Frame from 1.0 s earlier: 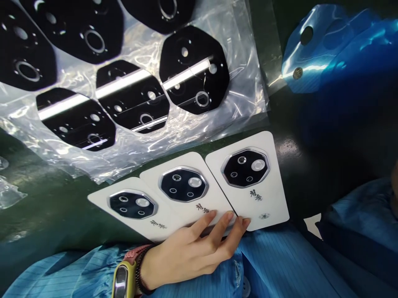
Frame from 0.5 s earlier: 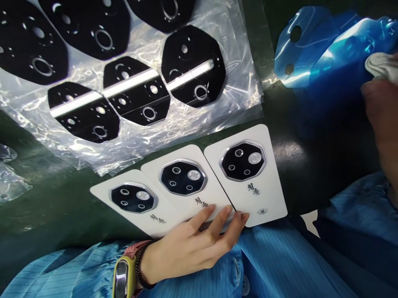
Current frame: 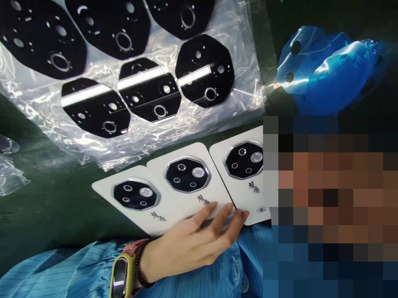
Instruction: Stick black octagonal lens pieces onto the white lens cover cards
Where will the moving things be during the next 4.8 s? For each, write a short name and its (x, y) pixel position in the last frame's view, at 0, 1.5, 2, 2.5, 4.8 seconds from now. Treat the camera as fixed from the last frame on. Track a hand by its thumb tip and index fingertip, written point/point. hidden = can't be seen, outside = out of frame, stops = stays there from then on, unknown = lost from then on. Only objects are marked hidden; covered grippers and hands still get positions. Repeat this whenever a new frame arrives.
small crumpled white wipe: hidden (295, 168) (279, 174) (263, 181) (394, 125)
right hand: (294, 164)/(282, 177) (288, 158)/(285, 154) unknown

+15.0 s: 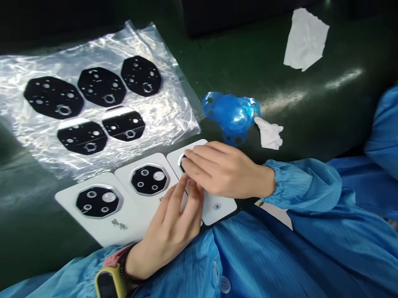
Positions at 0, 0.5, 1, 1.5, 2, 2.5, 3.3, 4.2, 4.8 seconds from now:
black octagonal lens piece: (192, 164) (192, 166) (181, 200) (174, 210) (174, 212) (175, 206) (181, 198) (186, 206) (189, 210)
white lens cover card: (203, 184) (203, 184) (195, 204) (193, 230) (192, 234) (191, 223) (192, 215) (194, 218) (196, 222)
left hand: (192, 195)/(199, 184) (191, 201)/(200, 182) (152, 196)/(163, 182) (156, 201)/(147, 237) (162, 198)/(150, 236) (162, 223)/(144, 260) (166, 221)/(159, 245) (156, 215)/(149, 254) (161, 224)/(150, 263)
right hand: (191, 168)/(185, 160) (204, 148)/(193, 147) (193, 174)/(188, 158) (186, 196)/(186, 209) (187, 200)/(182, 217) (184, 199)/(194, 210) (199, 198)/(181, 205) (195, 199)/(196, 209) (189, 205)/(205, 209)

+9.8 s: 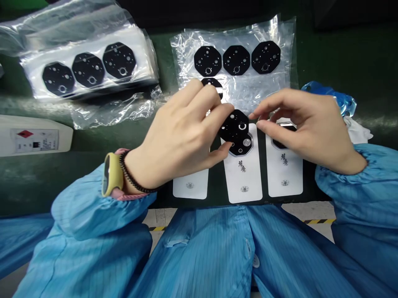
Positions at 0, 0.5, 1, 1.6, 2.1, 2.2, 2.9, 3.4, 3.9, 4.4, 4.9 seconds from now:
black octagonal lens piece: (234, 128) (244, 134) (247, 134) (238, 139) (239, 142) stops
left hand: (230, 136)/(227, 116) (244, 140)/(234, 128) (245, 154)/(251, 135) (239, 174)/(241, 162) (238, 173)/(240, 162) (238, 172)/(241, 162) (237, 171)/(241, 163) (241, 174)/(241, 162) stops
right hand: (255, 122)/(252, 120) (241, 119)/(251, 116) (246, 123)/(253, 118) (244, 129)/(244, 129) (243, 131)/(241, 134) (243, 131)/(242, 134) (241, 130)/(242, 134) (243, 127)/(244, 135) (248, 128)/(244, 138) (246, 128)/(242, 141) (242, 132)/(241, 147)

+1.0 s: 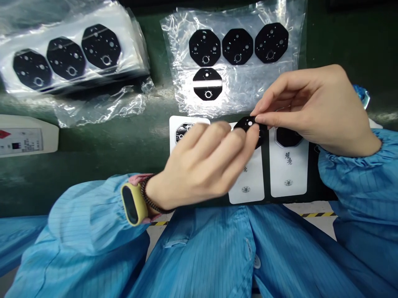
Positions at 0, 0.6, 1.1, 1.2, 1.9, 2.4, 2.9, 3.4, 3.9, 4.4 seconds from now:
black octagonal lens piece: (250, 132) (240, 138) stops
left hand: (248, 155)/(255, 134) (241, 176)/(243, 162) (240, 174)/(242, 162) (239, 173)/(242, 162) (239, 172)/(242, 163) (243, 175)/(243, 162) stops
right hand: (249, 119)/(258, 115) (247, 126)/(246, 126) (245, 129)/(243, 132) (245, 129)/(244, 132) (243, 127)/(245, 132) (245, 124)/(246, 133) (250, 125)/(247, 136) (249, 126)/(244, 139) (244, 130)/(242, 146) (248, 131)/(246, 142)

